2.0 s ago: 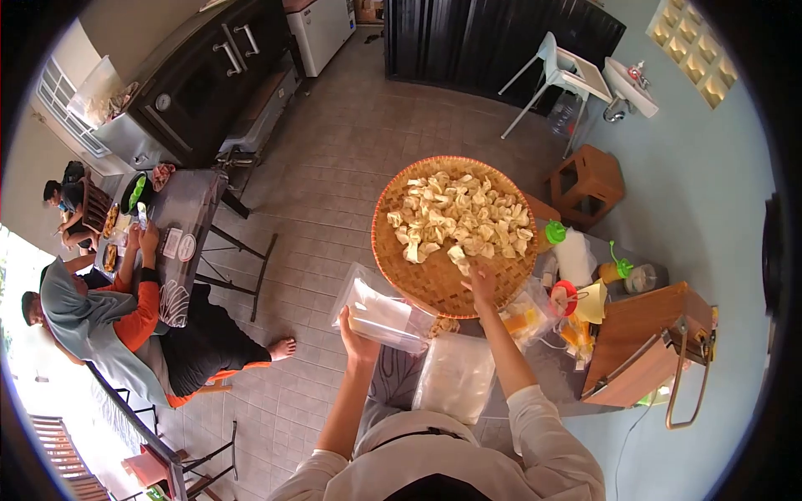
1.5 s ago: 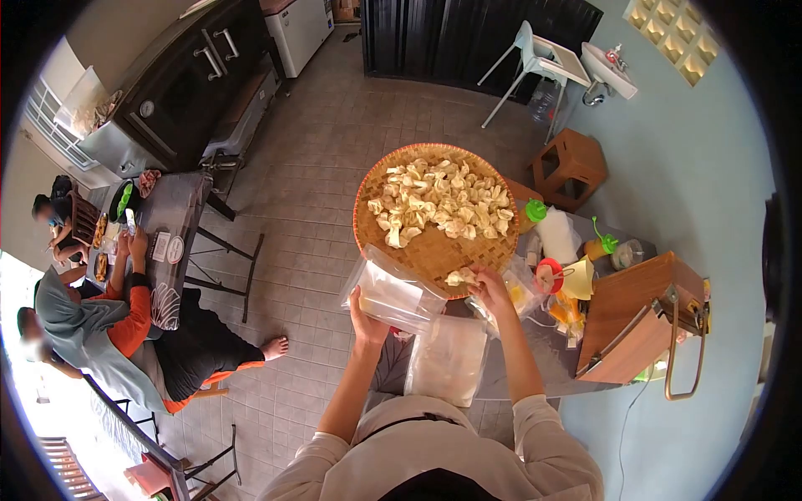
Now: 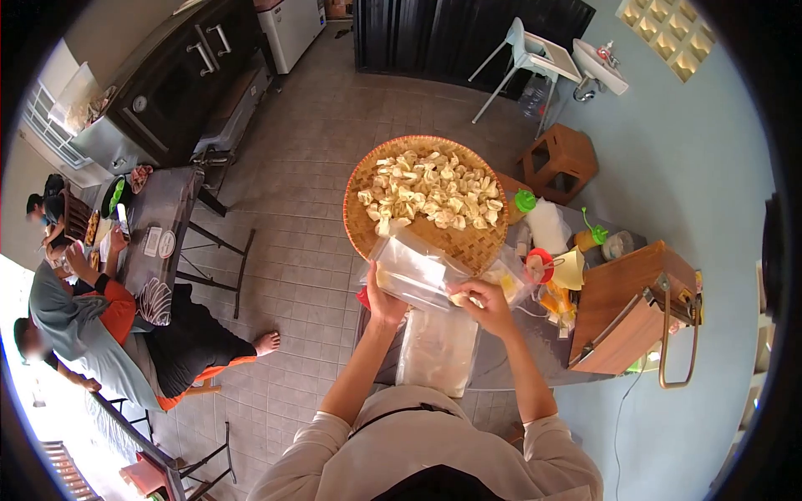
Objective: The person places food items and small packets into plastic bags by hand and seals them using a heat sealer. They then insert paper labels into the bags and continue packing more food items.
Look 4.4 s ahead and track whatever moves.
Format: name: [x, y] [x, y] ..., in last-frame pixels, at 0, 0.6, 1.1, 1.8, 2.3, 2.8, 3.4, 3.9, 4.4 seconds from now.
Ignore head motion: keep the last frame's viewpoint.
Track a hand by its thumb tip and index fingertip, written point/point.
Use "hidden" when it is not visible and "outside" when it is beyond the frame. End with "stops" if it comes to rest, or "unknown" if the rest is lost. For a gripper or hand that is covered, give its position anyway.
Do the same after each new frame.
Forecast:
clear plastic bag: [417, 272] [435, 281] [431, 278] [428, 279] [426, 278] [411, 282] [373, 278] [401, 274] [420, 286]
pale folded dumpling: [460, 298] [426, 276] [421, 273] [412, 277] [408, 283] [383, 281] [344, 272] [371, 271] [391, 276]
pale folded dumpling: hidden hidden hidden hidden hidden [440, 256] [440, 254] [431, 292] [424, 288]
left hand: [372, 262]/[393, 249] [402, 279]/[423, 270] [406, 284]/[418, 272] [406, 290]/[419, 278] [408, 288]/[417, 273] [381, 288]/[387, 273] [336, 279]/[350, 263] [363, 276]/[377, 262] [386, 280]/[401, 267]
right hand: [462, 300]/[456, 292] [427, 310]/[421, 294] [436, 313]/[425, 288] [437, 316]/[419, 289] [442, 307]/[433, 271] [435, 312]/[418, 287] [438, 259]/[442, 251] [433, 307]/[432, 287] [458, 322]/[433, 297]

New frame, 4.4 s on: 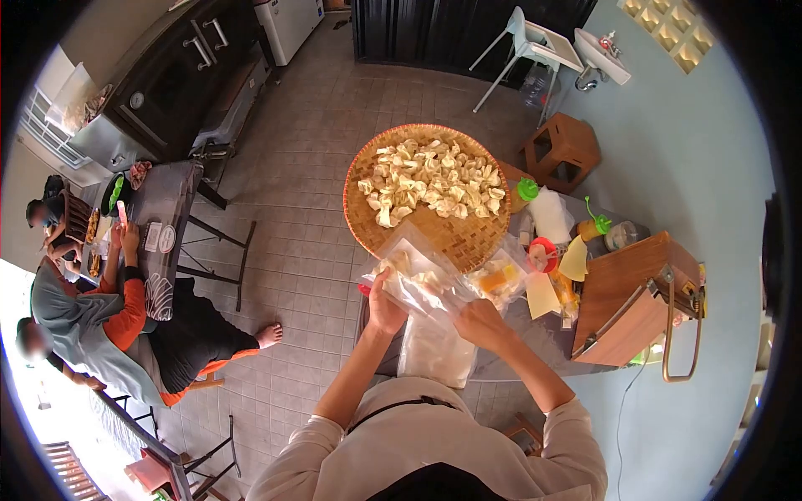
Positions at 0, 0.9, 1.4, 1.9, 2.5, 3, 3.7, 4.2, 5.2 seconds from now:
clear plastic bag: [421, 276] [429, 278] [423, 273] [424, 276] [427, 273] [422, 274] [423, 278] [424, 280] [354, 271]
left hand: [387, 270]/[402, 257] [407, 283]/[418, 269] [395, 277]/[407, 263] [393, 283]/[409, 266] [401, 286]/[417, 269] [395, 287]/[412, 265] [399, 290]/[417, 270] [391, 290]/[412, 271] [325, 276]/[337, 260]
right hand: [460, 312]/[435, 287] [446, 306]/[434, 275] [443, 310]/[435, 281] [443, 310]/[436, 279] [440, 310]/[443, 276] [445, 301]/[442, 268] [433, 313]/[435, 272] [437, 309]/[438, 269] [434, 242]/[432, 228]

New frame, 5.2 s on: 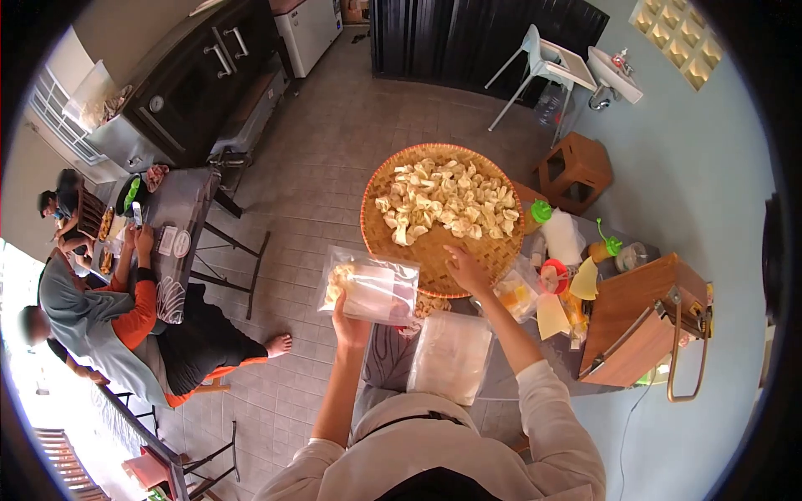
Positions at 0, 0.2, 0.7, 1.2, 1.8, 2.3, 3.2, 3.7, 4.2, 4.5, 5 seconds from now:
clear plastic bag: [370, 288] [372, 292] [377, 288] [410, 274] [432, 284] [423, 288] [402, 289] [410, 287] [415, 288] [370, 281] [383, 288]
pale folded dumpling: [416, 233] [415, 230] [420, 229] [450, 283] [425, 302] [414, 304] [395, 287] hidden hidden hidden hidden
left hand: [342, 292]/[353, 277] [342, 295]/[352, 280] [348, 289]/[358, 275] [377, 276]/[393, 262] [415, 297]/[426, 286] [404, 297]/[416, 284] [376, 293]/[392, 279] [392, 294]/[403, 281] [399, 297]/[410, 284] [341, 286]/[354, 272] [356, 291]/[365, 277]
right hand: [448, 262]/[447, 248] [411, 248]/[413, 235] [427, 241]/[428, 240] [461, 299]/[461, 300] [441, 324]/[437, 316] [431, 323]/[426, 317] [430, 316]/[417, 296] [411, 316]/[402, 304] [443, 316]/[423, 309] [473, 265]/[463, 251] [464, 223]/[469, 220]

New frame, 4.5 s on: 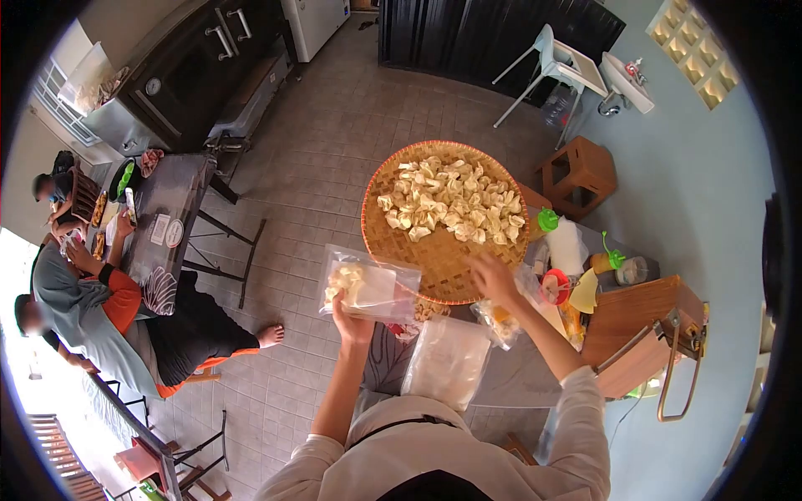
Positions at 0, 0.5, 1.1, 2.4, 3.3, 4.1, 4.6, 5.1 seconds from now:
clear plastic bag: [370, 287] [383, 295] [406, 285] [396, 297] [405, 295] [433, 303] stops
pale folded dumpling: [464, 232] [461, 232] [477, 312] hidden hidden hidden hidden hidden
pale folded dumpling: hidden hidden hidden hidden [473, 255] [449, 310] stops
left hand: [339, 291]/[353, 276] [355, 297]/[365, 282] [377, 291]/[392, 275] [362, 301]/[379, 283] [380, 299]/[391, 284] [408, 310]/[423, 295] [409, 311]/[426, 297] [414, 315]/[433, 301]
right hand: [477, 274]/[468, 259] [469, 227]/[474, 224] [483, 296]/[477, 295] [474, 299]/[471, 289] [478, 257]/[480, 251] [458, 322]/[458, 305] [457, 327]/[452, 310] [448, 334]/[446, 309]

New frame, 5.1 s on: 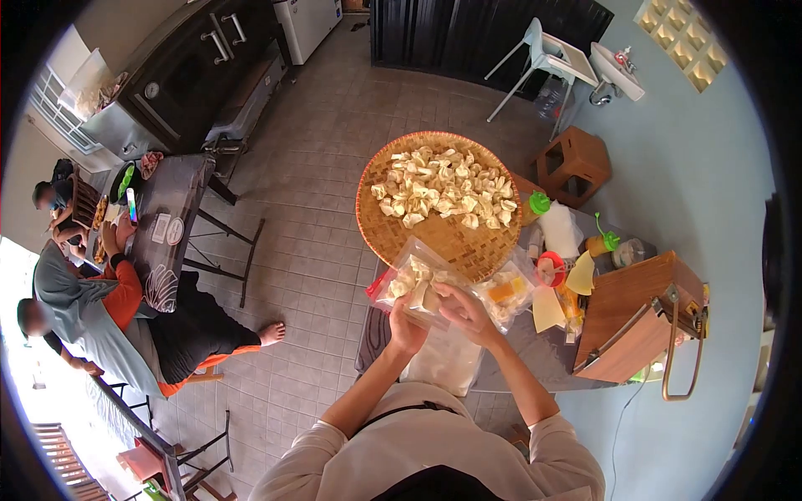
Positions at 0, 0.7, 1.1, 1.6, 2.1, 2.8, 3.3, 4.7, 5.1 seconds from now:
clear plastic bag: [425, 283] [427, 286] [426, 284] [426, 286] [393, 276] [386, 275] [395, 265] [371, 263] [367, 265]
pale folded dumpling: [470, 220] [470, 220] [470, 220] [470, 220] [470, 220] [468, 220] [476, 242] hidden hidden
left hand: [407, 293]/[426, 280] [408, 297]/[426, 283] [409, 298]/[428, 281] [409, 300]/[424, 280] [362, 285]/[376, 268] [357, 285]/[372, 268] [366, 274]/[380, 256] [348, 274]/[360, 259] [348, 276]/[356, 263]
right hand: [442, 310]/[439, 286] [451, 314]/[449, 290] [459, 313]/[454, 289] [460, 315]/[454, 291] [479, 288]/[475, 268] [474, 222]/[479, 225] [490, 243]/[492, 242] [438, 232]/[431, 224] [416, 223]/[419, 217]

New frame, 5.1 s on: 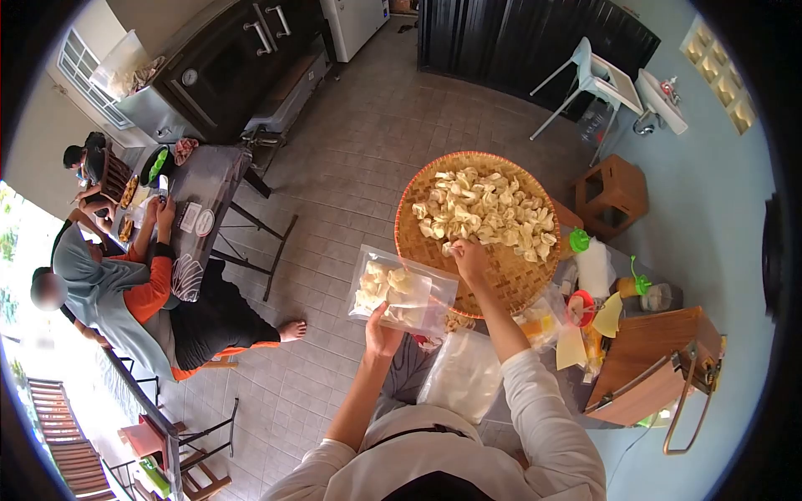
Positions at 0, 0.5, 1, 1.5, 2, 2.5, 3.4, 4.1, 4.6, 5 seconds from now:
clear plastic bag: [402, 292] [435, 299] [452, 321] [485, 341] [503, 370] [522, 392] [528, 385] [525, 386] [538, 384] [554, 401]
pale folded dumpling: [449, 248] [459, 315] [456, 344] hidden hidden hidden hidden hidden hidden hidden
small orange seasoning packet: hidden hidden hidden hidden [597, 363] [599, 375] [536, 400] [552, 400] [573, 429] [560, 411]
left hand: [382, 302]/[391, 287] [417, 307]/[428, 295] [435, 331]/[448, 320] [470, 347]/[481, 338] [491, 376]/[499, 362] [509, 399]/[512, 383] [515, 387]/[522, 373] [514, 390]/[518, 374] [529, 387]/[533, 372] [545, 404]/[551, 390]
right hand: [455, 249]/[458, 243] [470, 315]/[472, 313] [477, 344]/[470, 326] [521, 378]/[511, 353] [595, 363]/[600, 358] [592, 376]/[607, 368] [544, 397]/[557, 382] [553, 404]/[558, 396] [579, 433]/[580, 417] [565, 420]/[566, 405]

